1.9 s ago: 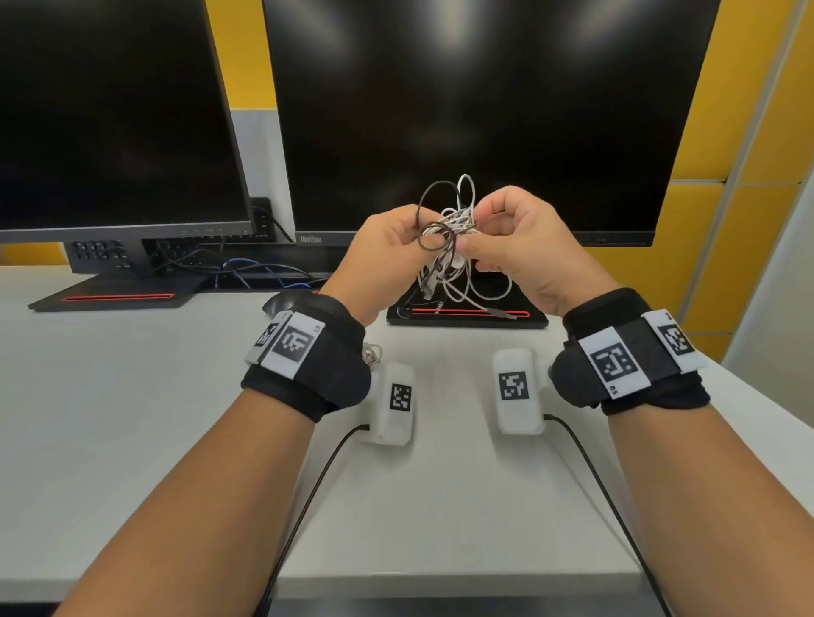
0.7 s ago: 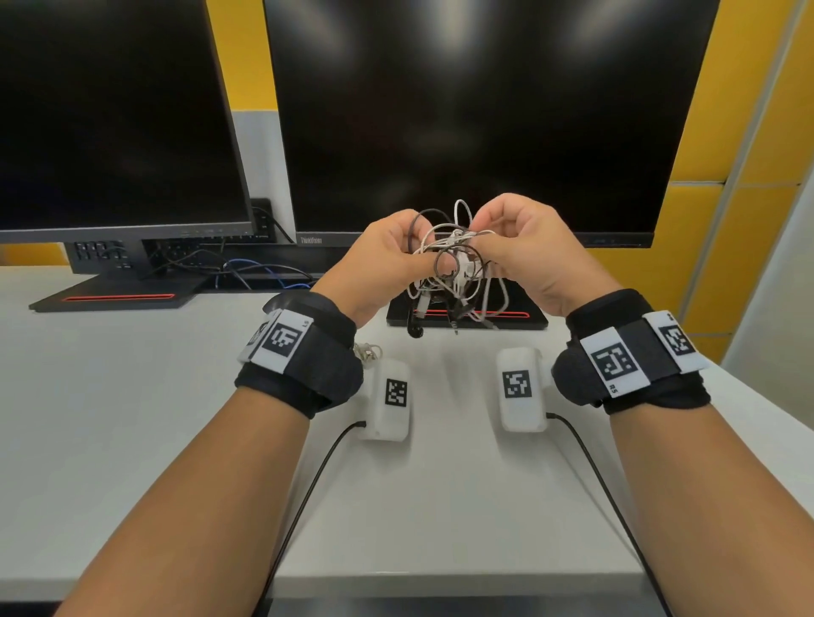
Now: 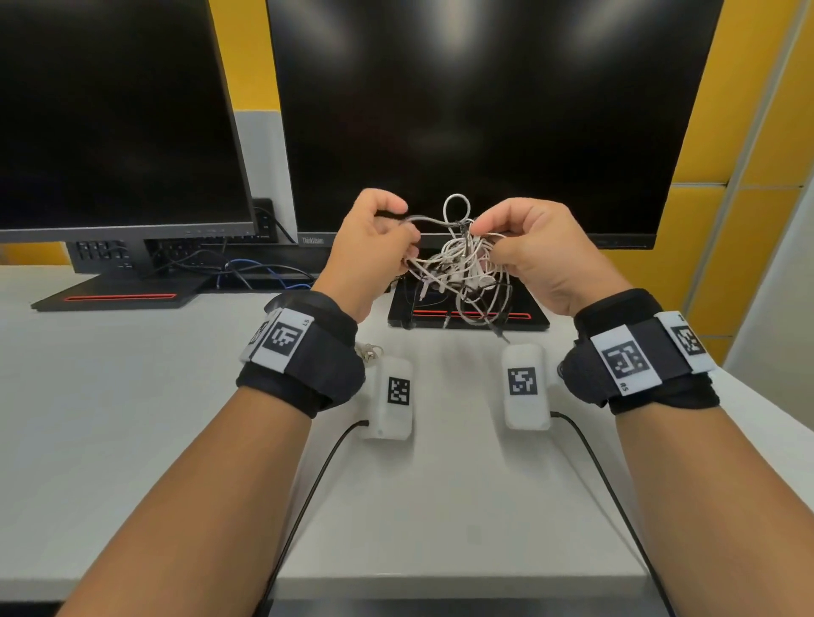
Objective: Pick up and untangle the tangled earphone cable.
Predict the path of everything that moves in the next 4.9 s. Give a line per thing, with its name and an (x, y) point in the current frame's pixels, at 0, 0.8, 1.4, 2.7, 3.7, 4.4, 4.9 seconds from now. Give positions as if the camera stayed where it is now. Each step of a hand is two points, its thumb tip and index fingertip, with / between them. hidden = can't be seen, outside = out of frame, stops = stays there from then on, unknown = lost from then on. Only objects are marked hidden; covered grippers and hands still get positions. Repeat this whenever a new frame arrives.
tangled black and white earphone cables: (462, 263) (445, 259) (456, 270) (455, 266) (448, 257) (458, 258) (456, 236)
left hand: (410, 234)/(412, 212) (444, 249)/(424, 226) (445, 241)/(443, 231) (441, 248)/(437, 237) (425, 235)/(415, 229) (431, 241)/(416, 199) (480, 266)/(473, 226)
right hand: (484, 258)/(470, 233) (469, 229)/(466, 236) (464, 240)/(458, 243) (476, 236)/(469, 236) (469, 231)/(465, 238) (477, 223)/(487, 246) (482, 197)/(454, 194)

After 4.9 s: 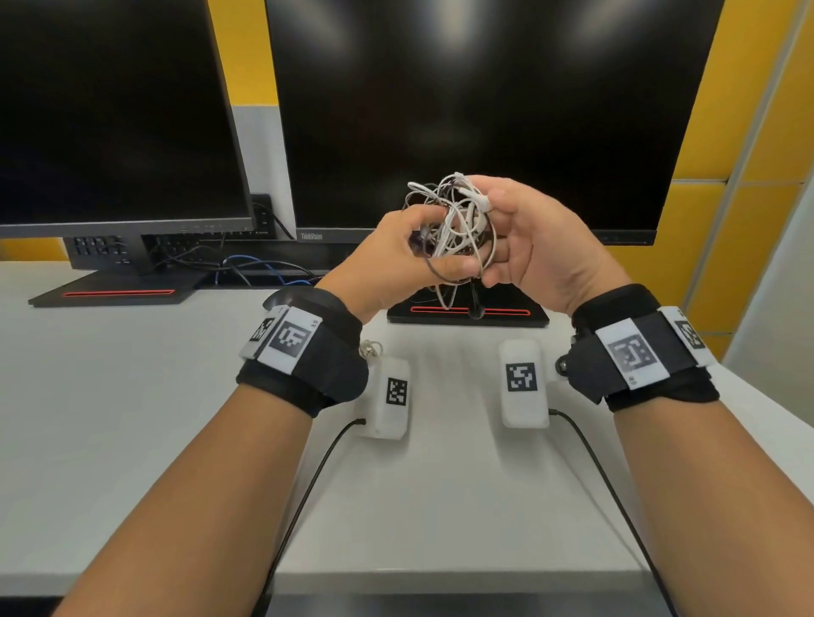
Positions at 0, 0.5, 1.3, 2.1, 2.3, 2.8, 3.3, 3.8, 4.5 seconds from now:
tangled black and white earphone cables: (455, 232) (457, 251) (459, 265) (463, 270) (460, 263) (470, 251) (438, 258) (434, 255) (460, 287)
left hand: (480, 261)/(473, 221) (436, 242)/(436, 241) (460, 231)/(442, 267) (435, 244)/(438, 237) (436, 229)/(432, 224) (426, 212)/(440, 231) (431, 198)/(442, 211) (386, 182)/(392, 182) (441, 238)/(444, 229)
right hand: (482, 192)/(454, 189) (460, 256)/(471, 203) (457, 273)/(469, 211) (489, 267)/(480, 246) (481, 257)/(448, 230) (536, 227)/(524, 235) (462, 281)/(441, 251) (479, 284)/(487, 289) (469, 266)/(448, 251)

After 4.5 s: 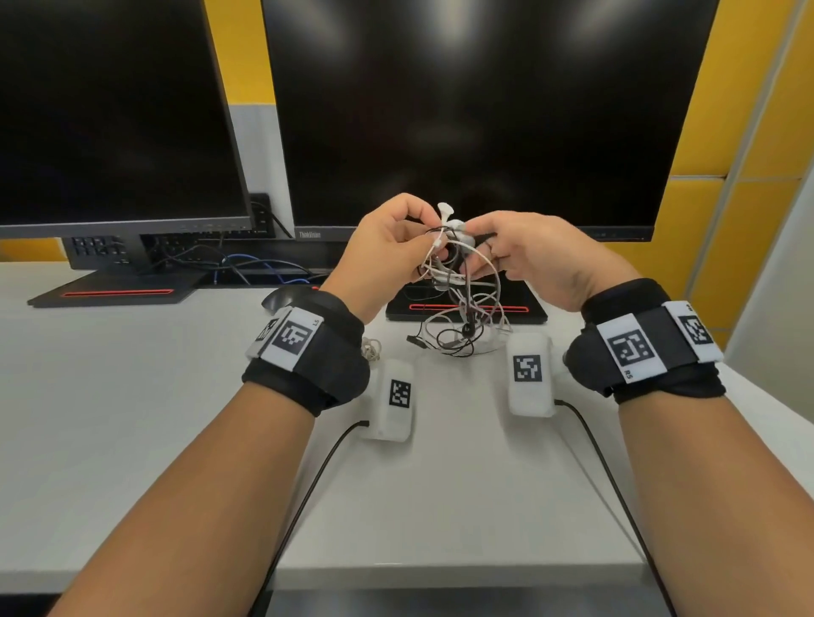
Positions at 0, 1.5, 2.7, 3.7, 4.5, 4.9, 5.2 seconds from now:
tangled black and white earphone cables: (458, 284) (459, 293) (448, 308) (461, 305) (460, 307) (445, 308) (461, 298)
left hand: (438, 235)/(441, 226) (444, 242)/(469, 225) (439, 257)/(438, 242) (431, 248)/(431, 243) (430, 253)/(447, 245) (410, 252)/(433, 245) (427, 240)/(450, 233)
right hand: (467, 263)/(446, 248) (464, 214)/(464, 236) (487, 235)/(476, 231) (481, 240)/(462, 239) (477, 266)/(461, 259) (500, 240)/(476, 236) (464, 262)/(452, 236)

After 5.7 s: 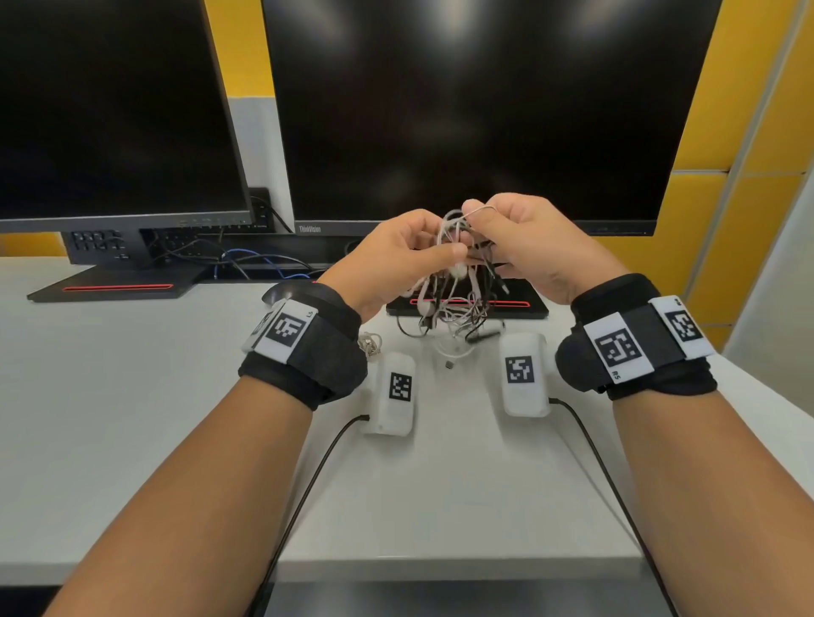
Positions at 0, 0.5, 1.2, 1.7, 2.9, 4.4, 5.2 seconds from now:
tangled black and white earphone cables: (459, 282) (474, 274) (467, 278) (465, 262) (465, 272) (453, 311) (470, 316)
left hand: (467, 247)/(462, 242) (447, 234)/(443, 240) (448, 244)/(449, 248) (416, 215)/(409, 210) (431, 226)/(425, 192) (438, 232)/(446, 233) (456, 254)/(463, 254)
right hand: (463, 204)/(463, 235) (479, 240)/(477, 194) (452, 266)/(467, 187) (481, 212)/(486, 232) (474, 278)/(484, 181) (512, 214)/(502, 214) (477, 226)/(468, 233)

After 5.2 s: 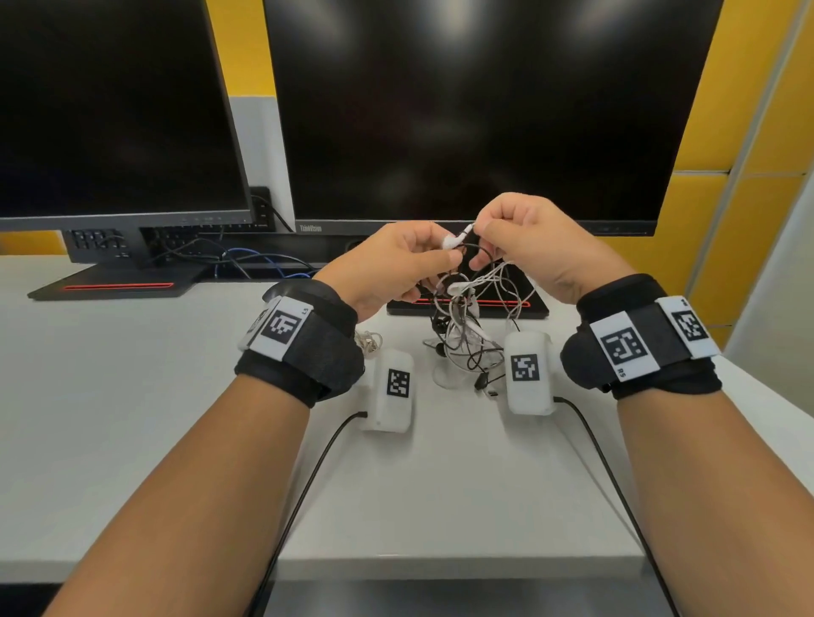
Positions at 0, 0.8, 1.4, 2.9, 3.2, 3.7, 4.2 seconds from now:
tangled black and white earphone cables: (471, 315) (481, 322) (482, 322) (473, 264) (453, 264) (474, 250) (474, 236)
left hand: (457, 254)/(464, 253) (463, 261)/(450, 258) (470, 247)/(454, 244) (472, 262)/(466, 272) (409, 172)/(451, 240) (430, 200)/(454, 226) (465, 204)/(489, 220)
right hand: (478, 226)/(469, 232) (459, 232)/(454, 245) (476, 213)/(469, 218) (488, 184)/(495, 214) (467, 185)/(461, 212) (491, 169)/(475, 174) (463, 199)/(469, 179)

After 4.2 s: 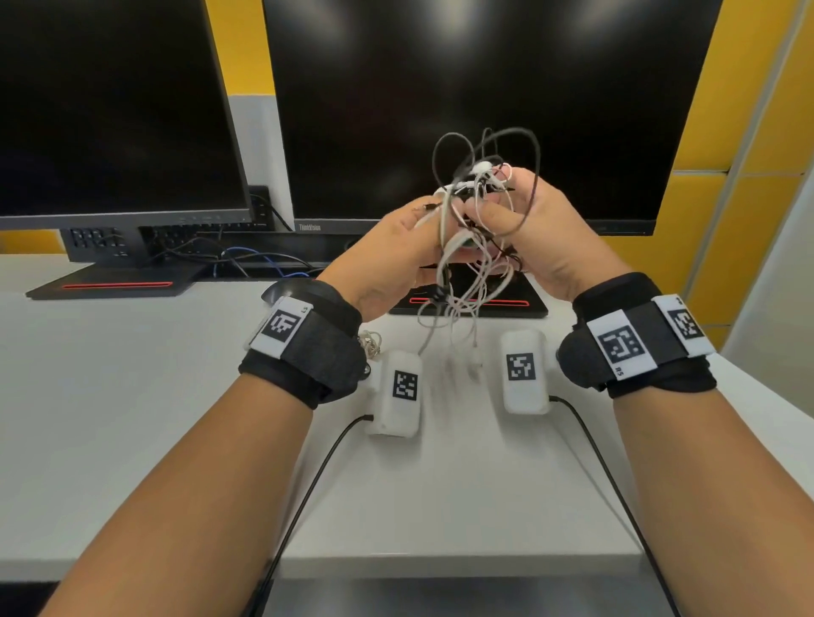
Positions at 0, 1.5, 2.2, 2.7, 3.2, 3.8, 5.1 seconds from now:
tangled black and white earphone cables: (473, 235) (488, 276) (491, 292) (455, 294) (454, 292) (496, 267) (475, 271)
left hand: (464, 203)/(488, 219) (459, 274)/(455, 262) (455, 260)/(452, 270) (449, 234)/(464, 198) (445, 219)/(457, 176) (467, 269)/(477, 287) (465, 258)/(457, 241)
right hand: (462, 198)/(469, 178) (545, 186)/(519, 198) (529, 198)/(517, 199) (462, 271)/(452, 238) (453, 262)/(448, 268) (542, 144)/(527, 150) (475, 246)/(459, 231)

